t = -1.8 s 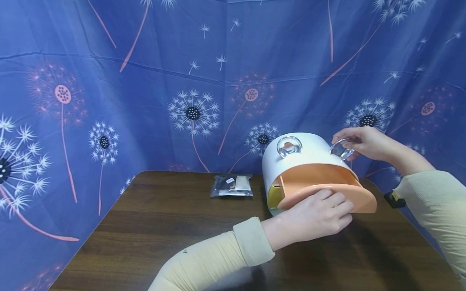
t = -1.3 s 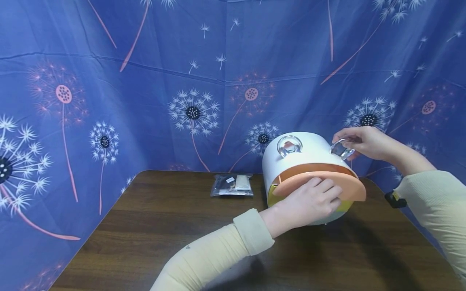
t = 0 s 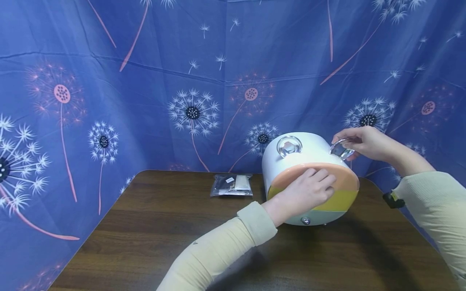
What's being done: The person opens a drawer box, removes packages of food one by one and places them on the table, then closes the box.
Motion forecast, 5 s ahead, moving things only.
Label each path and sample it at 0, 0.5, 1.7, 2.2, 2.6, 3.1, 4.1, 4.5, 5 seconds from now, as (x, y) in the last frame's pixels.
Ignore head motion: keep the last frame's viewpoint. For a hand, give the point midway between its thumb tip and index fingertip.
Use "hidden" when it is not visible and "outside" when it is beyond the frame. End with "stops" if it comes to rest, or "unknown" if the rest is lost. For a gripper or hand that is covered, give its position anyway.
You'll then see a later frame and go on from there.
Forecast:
left hand: (335, 188) (334, 190) (327, 206) (327, 203) (325, 201) (325, 201) (330, 207) (331, 209) (331, 214)

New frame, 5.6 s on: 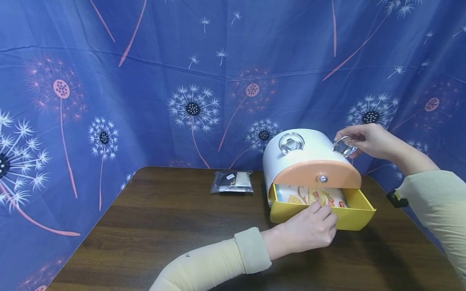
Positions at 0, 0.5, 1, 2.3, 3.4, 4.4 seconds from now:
yellow middle drawer: (321, 213) (323, 219) (325, 223) stops
left hand: (336, 225) (337, 232) (339, 236) (342, 245) (325, 204) (324, 209)

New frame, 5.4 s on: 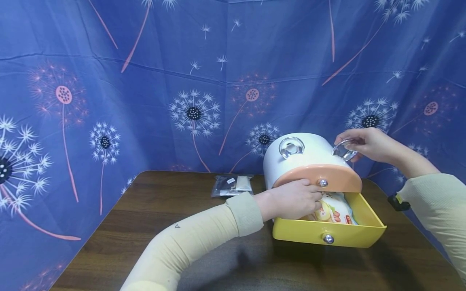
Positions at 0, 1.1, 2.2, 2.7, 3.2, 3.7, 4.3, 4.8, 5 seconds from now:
white and blue snack packet: (323, 210) (326, 209) (332, 207) (337, 210) (343, 210) (348, 210) (341, 201) (330, 192) (324, 191)
left hand: (322, 213) (325, 213) (329, 202) (329, 200) (331, 197) (336, 196) (322, 187) (310, 181) (305, 179)

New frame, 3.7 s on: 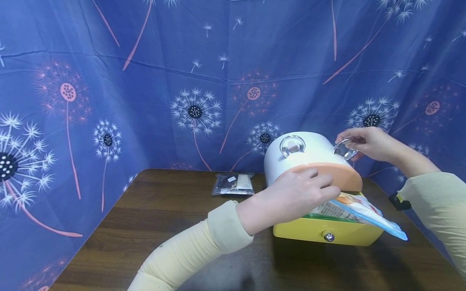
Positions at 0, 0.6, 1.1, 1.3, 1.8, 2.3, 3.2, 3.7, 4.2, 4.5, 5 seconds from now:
white and blue snack packet: (346, 208) (338, 198) (327, 189) (321, 188) (296, 180) (275, 177) (243, 173) (228, 172) (210, 169) (202, 169) (195, 170)
left hand: (335, 195) (321, 185) (309, 179) (304, 177) (275, 173) (256, 173) (225, 171) (210, 170) (195, 168) (189, 167) (184, 168)

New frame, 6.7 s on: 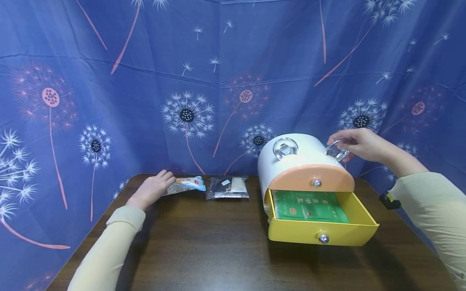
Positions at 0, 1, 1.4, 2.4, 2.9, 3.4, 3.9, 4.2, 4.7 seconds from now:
white and blue snack packet: (181, 185) (180, 181) (181, 181) (179, 186) (166, 186) stops
left hand: (172, 183) (173, 178) (174, 180) (176, 188) (173, 189) (176, 187) (186, 184) (191, 183) (202, 182)

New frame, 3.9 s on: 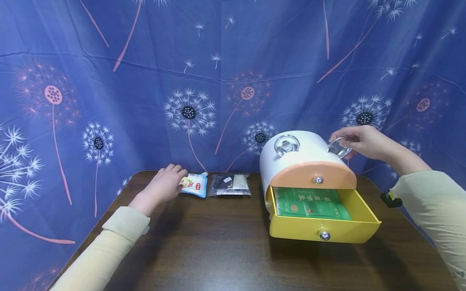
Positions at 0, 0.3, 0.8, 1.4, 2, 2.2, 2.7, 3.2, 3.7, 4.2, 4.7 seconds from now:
left hand: (188, 181) (193, 181) (203, 179) (222, 176) (249, 172) (258, 171) (281, 176) (297, 181) (311, 191) (323, 209) (325, 212)

